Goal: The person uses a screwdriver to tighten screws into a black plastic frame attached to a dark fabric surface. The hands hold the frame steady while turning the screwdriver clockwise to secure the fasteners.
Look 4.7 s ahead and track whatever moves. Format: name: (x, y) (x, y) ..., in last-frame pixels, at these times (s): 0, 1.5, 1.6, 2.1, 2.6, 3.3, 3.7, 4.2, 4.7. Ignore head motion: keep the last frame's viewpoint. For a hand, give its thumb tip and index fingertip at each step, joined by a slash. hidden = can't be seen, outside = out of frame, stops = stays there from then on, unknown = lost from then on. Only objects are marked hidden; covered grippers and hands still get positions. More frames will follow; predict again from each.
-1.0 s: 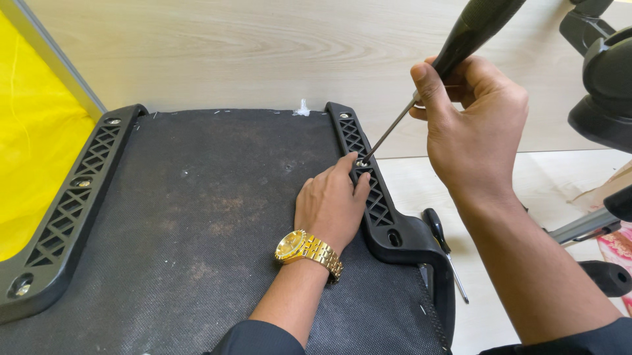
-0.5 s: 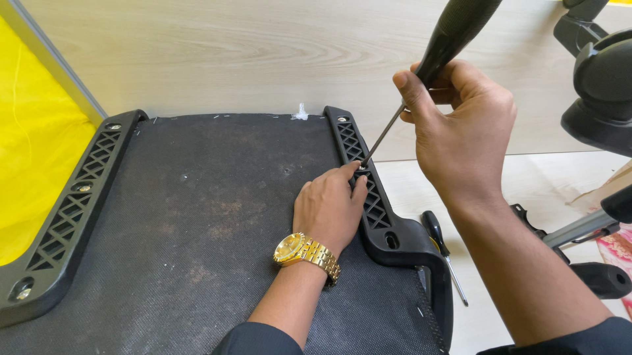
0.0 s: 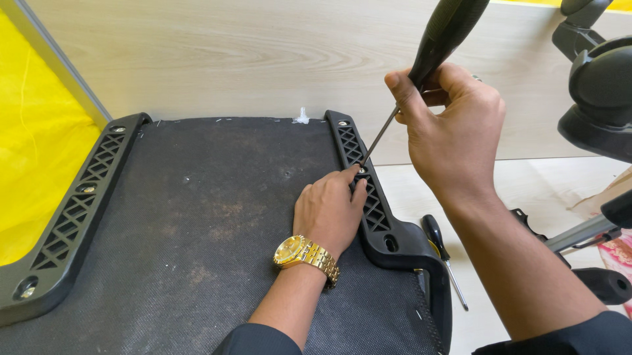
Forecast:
large black-handled screwdriver: (426, 63) (405, 61) (400, 60) (403, 63) (422, 64) (432, 67) (439, 69) (405, 67) (422, 68)
right hand: (390, 76)/(401, 81) (375, 74)/(386, 77) (373, 75)/(385, 76) (391, 75)/(385, 74) (396, 70)/(408, 69) (407, 79)/(409, 70) (406, 72)/(410, 83) (385, 79)/(403, 69) (405, 83)/(409, 63)

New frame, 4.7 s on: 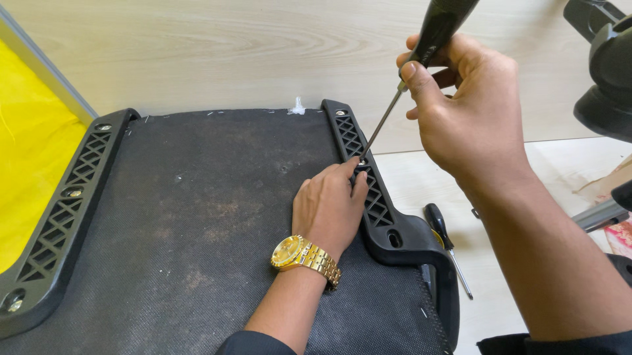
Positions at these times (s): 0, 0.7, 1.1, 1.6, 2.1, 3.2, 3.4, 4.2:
large black-handled screwdriver: (425, 49) (411, 47) (406, 47) (433, 51) (405, 50) (415, 44) (395, 44) (422, 43)
right hand: (406, 67)/(409, 45) (380, 58)/(393, 43) (385, 64)/(400, 48) (417, 66)/(424, 28) (376, 58)/(394, 51) (390, 58)/(394, 32) (370, 64)/(379, 44) (405, 63)/(403, 41)

